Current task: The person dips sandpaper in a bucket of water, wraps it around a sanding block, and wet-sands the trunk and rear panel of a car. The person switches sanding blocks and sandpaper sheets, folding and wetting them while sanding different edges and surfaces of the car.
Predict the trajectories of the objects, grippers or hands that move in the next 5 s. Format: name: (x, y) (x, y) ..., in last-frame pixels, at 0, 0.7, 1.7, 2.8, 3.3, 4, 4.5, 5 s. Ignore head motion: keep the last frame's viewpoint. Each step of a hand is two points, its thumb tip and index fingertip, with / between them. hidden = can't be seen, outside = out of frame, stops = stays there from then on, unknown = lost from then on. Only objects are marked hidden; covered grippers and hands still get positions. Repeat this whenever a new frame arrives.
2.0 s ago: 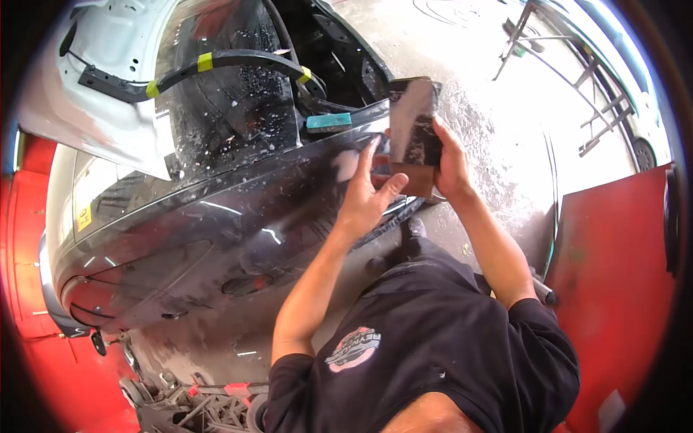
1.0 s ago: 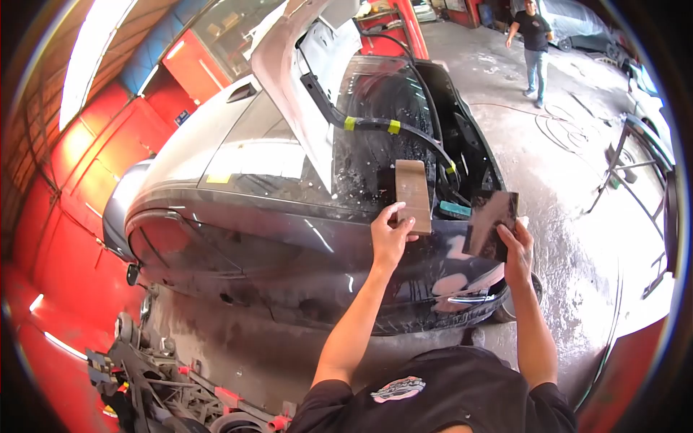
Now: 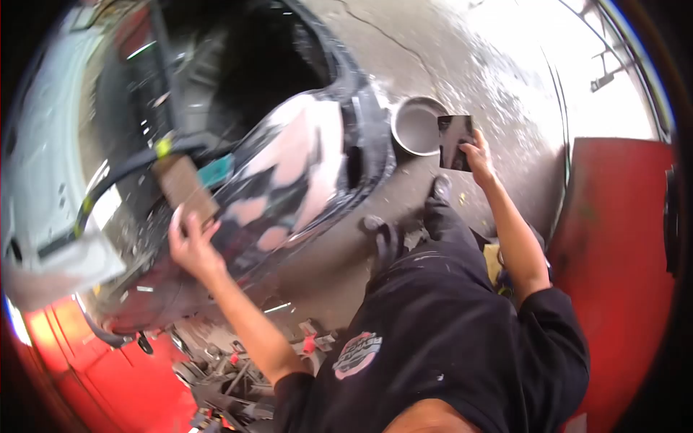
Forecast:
black sandpaper sheet with sanding block: (456, 142) (423, 126) (422, 143) (249, 326) (235, 327) (83, 317) (72, 302) (54, 312)
left hand: (191, 215)/(181, 207) (223, 180)/(208, 181) (392, 201)/(381, 188) (253, 331)/(246, 322) (222, 331)/(223, 332) (71, 306)/(78, 324) (57, 299)/(64, 315) (42, 300)/(50, 318)
right hand: (461, 147)/(464, 131) (424, 130)/(422, 124) (437, 145)/(428, 135) (269, 331)/(241, 317) (242, 330)/(223, 309) (95, 209)/(76, 206) (104, 196)/(80, 198) (109, 193)/(84, 199)

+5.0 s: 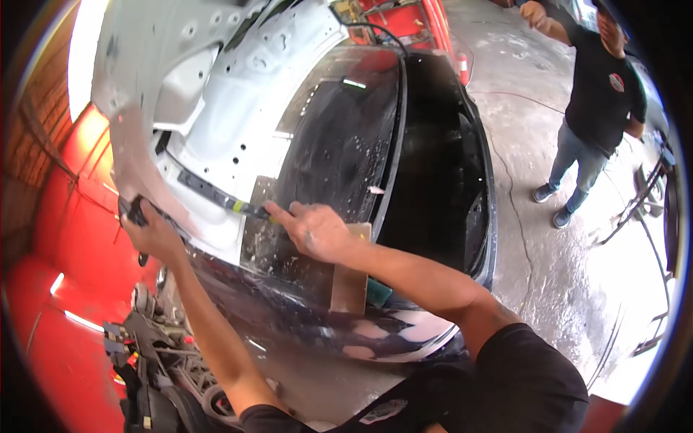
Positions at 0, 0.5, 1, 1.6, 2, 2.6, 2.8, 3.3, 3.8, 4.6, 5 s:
black sandpaper sheet with sanding block: (145, 218) (172, 233) (174, 240) (152, 224) (159, 227) (168, 234) (164, 228) (179, 240) (153, 221) (143, 215) (149, 218)
left hand: (146, 200)/(135, 211) (158, 225)/(149, 233) (172, 225)/(168, 233) (145, 205)/(132, 218) (152, 206)/(135, 216) (165, 216)/(156, 224) (154, 217)/(147, 224) (172, 223)/(158, 230) (147, 202)/(137, 209) (141, 194)/(135, 204) (143, 198)/(137, 205)

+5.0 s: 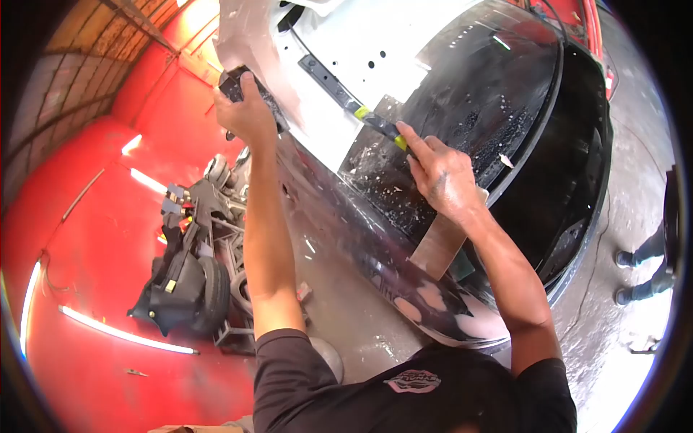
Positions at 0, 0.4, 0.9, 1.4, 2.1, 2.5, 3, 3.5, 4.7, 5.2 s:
black sandpaper sheet with sanding block: (250, 96) (246, 94) (279, 126) (273, 123) (280, 129) (280, 129) (295, 153) (333, 196) (272, 93) (291, 116)
left hand: (249, 74)/(239, 81) (244, 74)/(234, 82) (273, 105)/(260, 113) (273, 105)/(257, 112) (274, 111)/(260, 117) (273, 113)/(260, 120) (299, 141)/(291, 143) (332, 180)/(337, 179) (303, 143)/(309, 130) (304, 143)/(308, 127)
right hand: (419, 161)/(404, 127) (415, 159)/(404, 125) (416, 160)/(403, 127) (417, 159)/(404, 126) (415, 160)/(402, 127) (415, 160)/(402, 127) (419, 162)/(405, 129) (340, 240)/(345, 185) (282, 114)/(276, 79) (295, 133)/(292, 100)

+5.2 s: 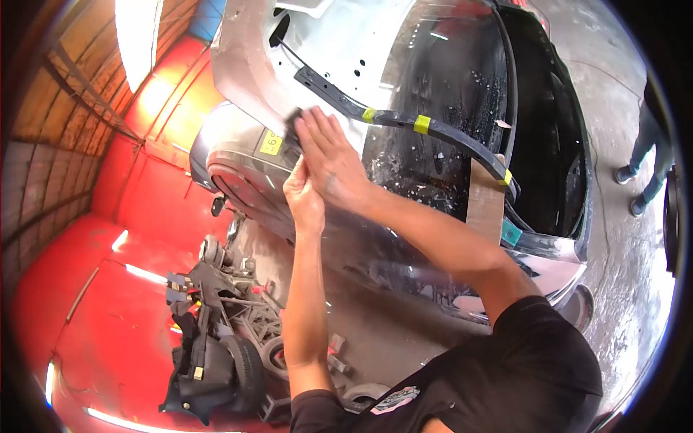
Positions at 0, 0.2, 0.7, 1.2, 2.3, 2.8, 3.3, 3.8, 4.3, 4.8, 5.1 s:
black sandpaper sheet with sanding block: (300, 133) (279, 114) (326, 160) (592, 226) (573, 387) (582, 386) (585, 407) (574, 332) (558, 319) (579, 326) (580, 331)
left hand: (316, 165)/(315, 148) (319, 169)/(322, 157) (313, 165)/(317, 155) (356, 181)/(343, 150) (375, 215)/(370, 185) (504, 374)/(519, 359) (562, 380)/(565, 371) (564, 338)/(564, 332) (556, 325)/(554, 321) (579, 325)/(577, 324) (573, 336)/(574, 339)
right hand: (308, 151)/(298, 115) (297, 137)/(283, 100) (352, 180)/(333, 150) (590, 241)/(590, 221) (574, 384)/(580, 381) (588, 377)/(588, 373) (584, 408)/(590, 401) (573, 336)/(579, 326) (557, 322)/(560, 313) (581, 335)/(586, 323) (579, 351)/(583, 335)

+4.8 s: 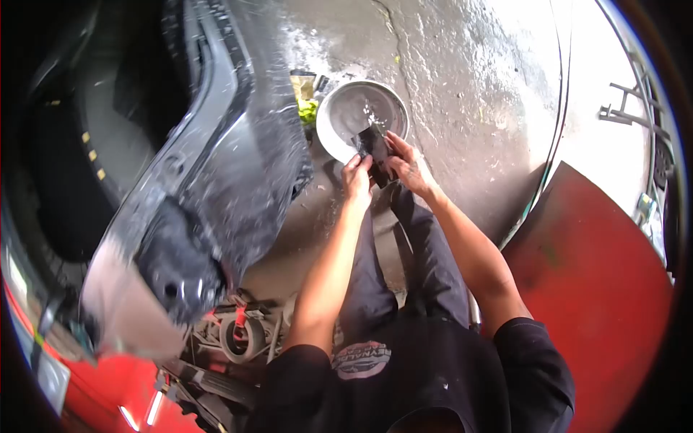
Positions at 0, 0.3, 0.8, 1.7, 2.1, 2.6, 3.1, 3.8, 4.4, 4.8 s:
black sandpaper sheet with sanding block: (376, 154) (361, 189) (299, 301) (194, 365) hidden hidden hidden hidden hidden hidden
left hand: (369, 157)/(370, 152) (361, 194)/(368, 195) (285, 278)/(296, 271) (185, 360)/(181, 361) unknown
right hand: (390, 161)/(387, 138) (378, 229)/(366, 201) (303, 322)/(284, 318) (155, 417)/(141, 418) unknown

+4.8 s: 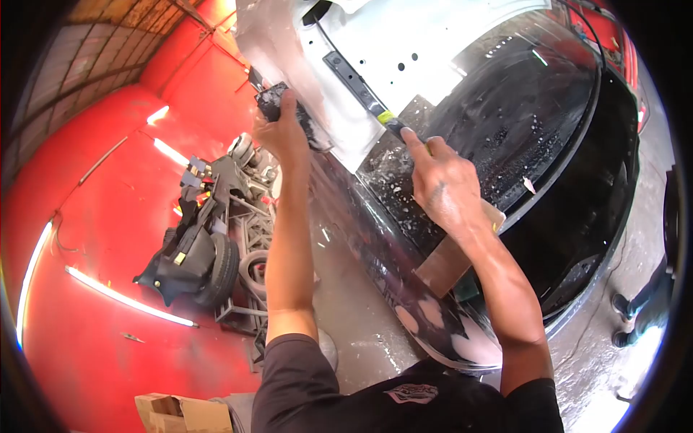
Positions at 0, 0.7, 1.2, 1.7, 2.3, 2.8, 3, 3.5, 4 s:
black sandpaper sheet with sanding block: (284, 110) (286, 111) (267, 85) (297, 124) (292, 117) (261, 79) (281, 105) (259, 73) (290, 114)
left hand: (281, 80)/(272, 84) (288, 93)/(285, 95) (266, 69)/(266, 74) (296, 100)/(291, 104) (287, 100)/(284, 104) (270, 68)/(266, 72) (280, 87)/(274, 93) (261, 55)/(261, 61) (283, 91)/(280, 96)

